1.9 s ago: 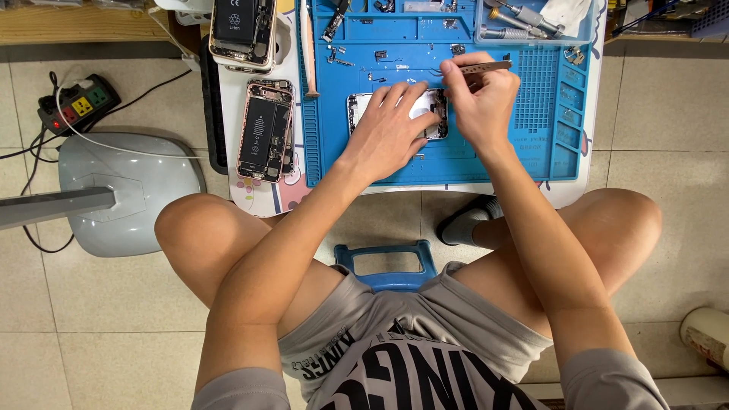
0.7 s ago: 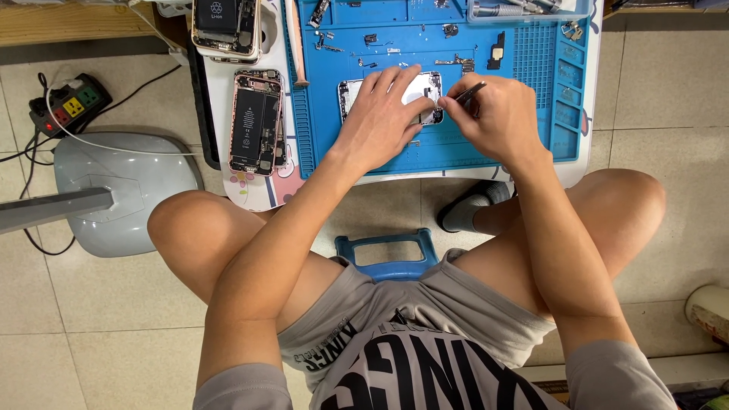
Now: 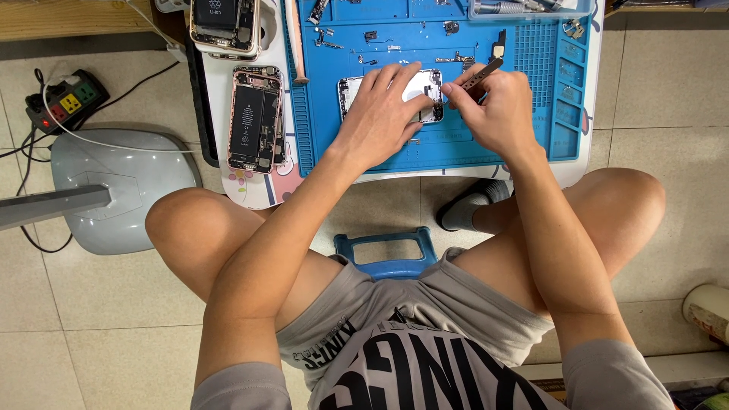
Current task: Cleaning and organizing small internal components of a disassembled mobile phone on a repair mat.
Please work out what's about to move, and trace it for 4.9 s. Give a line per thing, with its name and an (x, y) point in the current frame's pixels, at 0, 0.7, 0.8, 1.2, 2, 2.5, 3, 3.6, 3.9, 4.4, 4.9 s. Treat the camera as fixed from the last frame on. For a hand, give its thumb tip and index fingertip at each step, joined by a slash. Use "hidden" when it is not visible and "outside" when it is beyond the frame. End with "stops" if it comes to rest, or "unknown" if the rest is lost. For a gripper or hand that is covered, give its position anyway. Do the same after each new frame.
metal tweezers: (476, 77) (473, 4) (462, 3) (448, 9) (445, 33) (452, 21) (444, 35) (449, 28) (448, 26) (443, 36) (444, 34)
left hand: (418, 124)/(426, 103) (419, 126)/(427, 86) stops
right hand: (444, 83)/(451, 101) (435, 18)/(446, 27) (427, 20)/(438, 29) (416, 26)/(428, 26) (417, 45)/(429, 39) (423, 33)/(432, 31) (415, 45)/(427, 42) (419, 39)/(428, 35) stops

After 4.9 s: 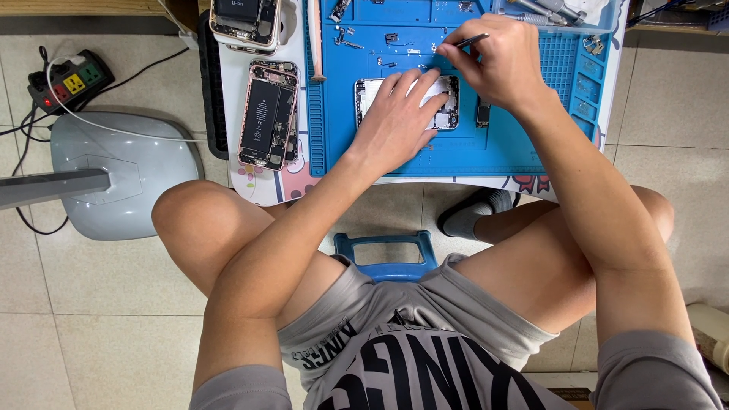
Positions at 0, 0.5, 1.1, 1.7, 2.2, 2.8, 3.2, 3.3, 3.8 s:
metal tweezers: (466, 42) (469, 37) (478, 22) (477, 21) (473, 25) (486, 18) (529, 79) (527, 102) (474, 111)
right hand: (438, 44)/(448, 44) (439, 39)/(450, 37) (451, 22)/(451, 45) (451, 21)/(452, 33) (446, 28)/(447, 39) (461, 18)/(460, 30) (497, 73)/(490, 74) (500, 92)/(491, 89) (456, 101)/(458, 96)

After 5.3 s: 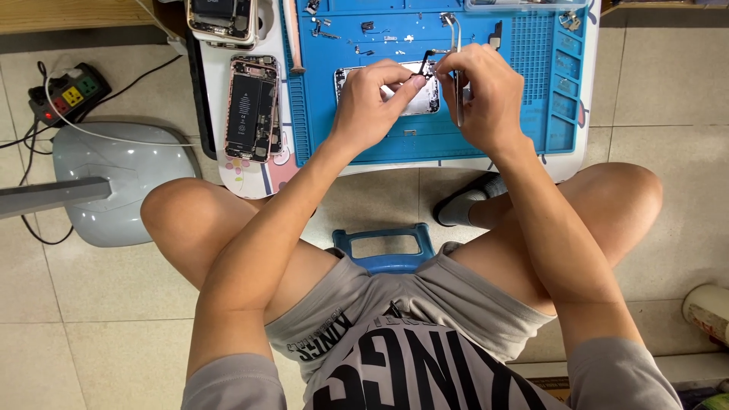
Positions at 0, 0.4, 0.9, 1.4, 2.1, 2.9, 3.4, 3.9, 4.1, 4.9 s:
metal tweezers: (458, 75) (457, 76) (455, 78) (455, 77) (458, 77) (551, 31) (509, 104) (455, 113) (455, 114) (464, 91)
small dark flex cable: (425, 60) (328, 37) (331, 46) (338, 53) (332, 50) stops
left hand: (421, 80)/(420, 88) (334, 44)/(321, 44) (329, 53)/(311, 45) (330, 60)/(317, 57) (302, 47)/(314, 48) (386, 120)/(396, 59) (382, 121)/(404, 59) (379, 112)/(404, 61) (379, 113)/(404, 61) (385, 119)/(403, 58)
right hand: (442, 66)/(441, 75) (438, 72)/(442, 75) (437, 73)/(438, 77) (437, 74)/(437, 77) (440, 74)/(441, 75) (545, 51)/(570, 23) (495, 102)/(490, 94) (449, 113)/(443, 107) (446, 114)/(441, 110) (448, 84)/(444, 85)

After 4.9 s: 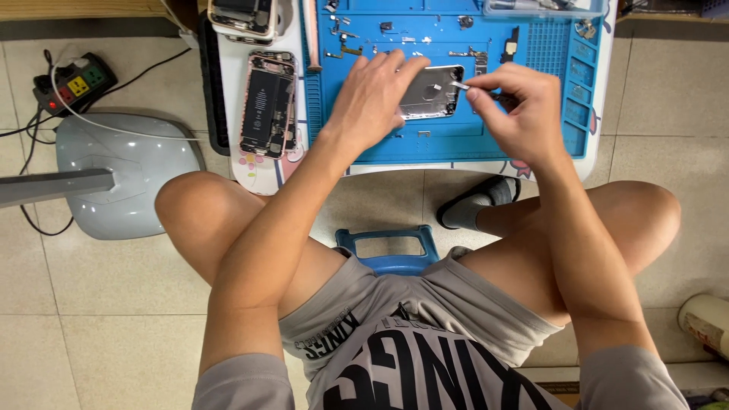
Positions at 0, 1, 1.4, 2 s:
metal tweezers: (484, 92) outside (592, 52) hidden
silver phone back housing: (412, 93) (418, 91) (408, 78) (396, 57)
left hand: (400, 118)/(422, 58) (399, 118)/(424, 59) (407, 84)/(424, 37) (405, 51)/(398, 30)
right hand: (468, 85)/(463, 86) outside (574, 40)/(576, 37) (560, 23)/(583, 14)

